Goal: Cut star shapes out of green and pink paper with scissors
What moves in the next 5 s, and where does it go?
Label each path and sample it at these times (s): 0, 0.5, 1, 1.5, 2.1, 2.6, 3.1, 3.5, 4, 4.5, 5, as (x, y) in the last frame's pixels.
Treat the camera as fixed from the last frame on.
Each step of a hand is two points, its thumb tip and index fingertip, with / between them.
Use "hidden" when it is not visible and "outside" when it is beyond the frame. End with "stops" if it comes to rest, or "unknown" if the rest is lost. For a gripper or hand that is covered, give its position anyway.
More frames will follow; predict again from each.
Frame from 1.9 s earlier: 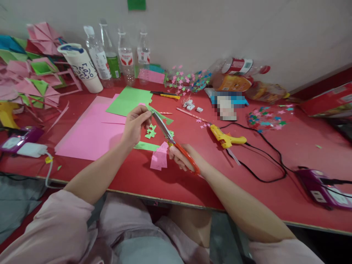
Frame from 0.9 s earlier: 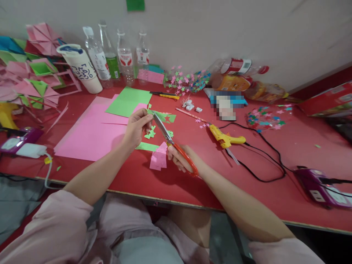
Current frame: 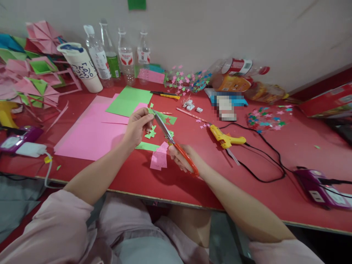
green paper strip with star cutouts: (164, 117) (153, 105) (156, 103) (156, 104) (157, 105) (156, 106) (156, 106) (156, 104) (153, 112) stops

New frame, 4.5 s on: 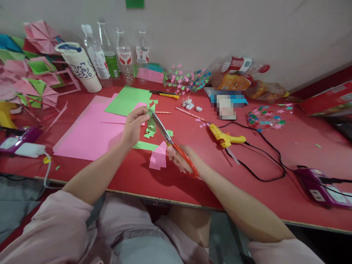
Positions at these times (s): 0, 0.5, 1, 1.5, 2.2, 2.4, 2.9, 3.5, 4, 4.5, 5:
red-handled scissors: (172, 142) (172, 142) (185, 132) (187, 131) (183, 131) (183, 132) (182, 132) (169, 140) (174, 139) stops
green paper strip with star cutouts: (152, 113) (152, 113) (160, 126) (155, 122) (166, 130) (168, 132) (165, 135) (138, 105) (150, 110) stops
left hand: (149, 116)/(147, 120) (149, 115)/(148, 119) (162, 128)/(159, 131) (152, 127)/(157, 123) (166, 133)/(162, 119) (170, 137)/(166, 125) (166, 140)/(165, 143) (141, 106)/(143, 115) (149, 112)/(152, 122) (150, 113)/(153, 123) (152, 114)/(152, 118)
right hand: (164, 145)/(174, 157) (163, 147)/(173, 157) (176, 133)/(179, 145) (177, 131)/(180, 143) (170, 136)/(178, 143) (171, 138)/(178, 143) (172, 140)/(177, 143) (162, 150)/(176, 152) (164, 146)/(176, 152) (164, 148)/(172, 154) (164, 150)/(170, 155)

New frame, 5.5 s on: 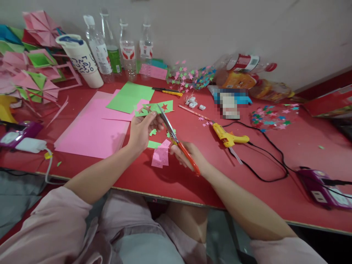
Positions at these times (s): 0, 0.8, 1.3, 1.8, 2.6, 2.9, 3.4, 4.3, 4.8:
red-handled scissors: (177, 140) (176, 140) (176, 140) (177, 139) (176, 139) (176, 140) (177, 140) (180, 138) (185, 134)
green paper strip with star cutouts: (154, 109) (153, 108) (153, 108) (153, 108) (156, 106) (158, 105) (158, 106) (163, 102) (172, 97)
left hand: (156, 111)/(157, 116) (155, 111)/(157, 117) (155, 111)/(157, 116) (155, 110)/(157, 118) (155, 110)/(150, 114) (158, 112)/(152, 117) (158, 112)/(152, 116) (159, 112)/(159, 118) (171, 119)/(169, 144)
right hand: (169, 146)/(175, 154) (168, 145)/(176, 154) (168, 145)/(176, 154) (169, 145)/(177, 154) (168, 143)/(172, 153) (169, 142)/(173, 154) (169, 143)/(176, 155) (171, 139)/(178, 151) (177, 136)/(180, 149)

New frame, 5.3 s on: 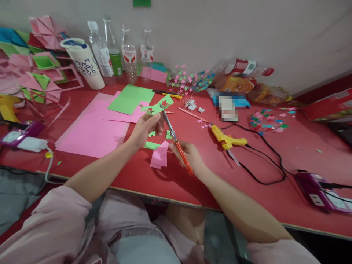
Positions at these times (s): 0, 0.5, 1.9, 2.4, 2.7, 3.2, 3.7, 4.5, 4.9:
green paper strip with star cutouts: (159, 106) (154, 108) (151, 109) (149, 103) (147, 99) (148, 98) (148, 98) (150, 102) (151, 102)
left hand: (160, 115)/(162, 124) (151, 108)/(148, 115) (151, 110)/(148, 115) (152, 109)/(150, 116) stops

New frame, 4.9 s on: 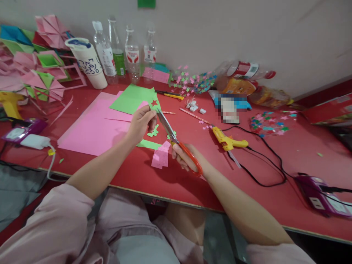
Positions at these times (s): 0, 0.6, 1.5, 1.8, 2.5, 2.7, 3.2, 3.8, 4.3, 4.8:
green paper strip with star cutouts: (154, 102) (154, 102) (157, 110) (158, 111) (158, 111) (158, 111) (157, 110) (159, 96) (162, 100) (163, 101)
left hand: (155, 112)/(152, 118) (155, 111)/(152, 117) (157, 112)/(156, 123) (158, 112)/(156, 123) (159, 114)/(158, 122) (159, 113)/(158, 121) (154, 112)/(151, 119) stops

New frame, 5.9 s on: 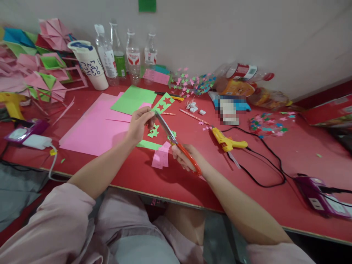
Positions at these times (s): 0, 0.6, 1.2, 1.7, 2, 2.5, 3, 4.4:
green paper strip with star cutouts: (163, 103) (158, 102) (157, 103) (158, 103) (160, 101) (166, 104) (164, 113) (166, 119)

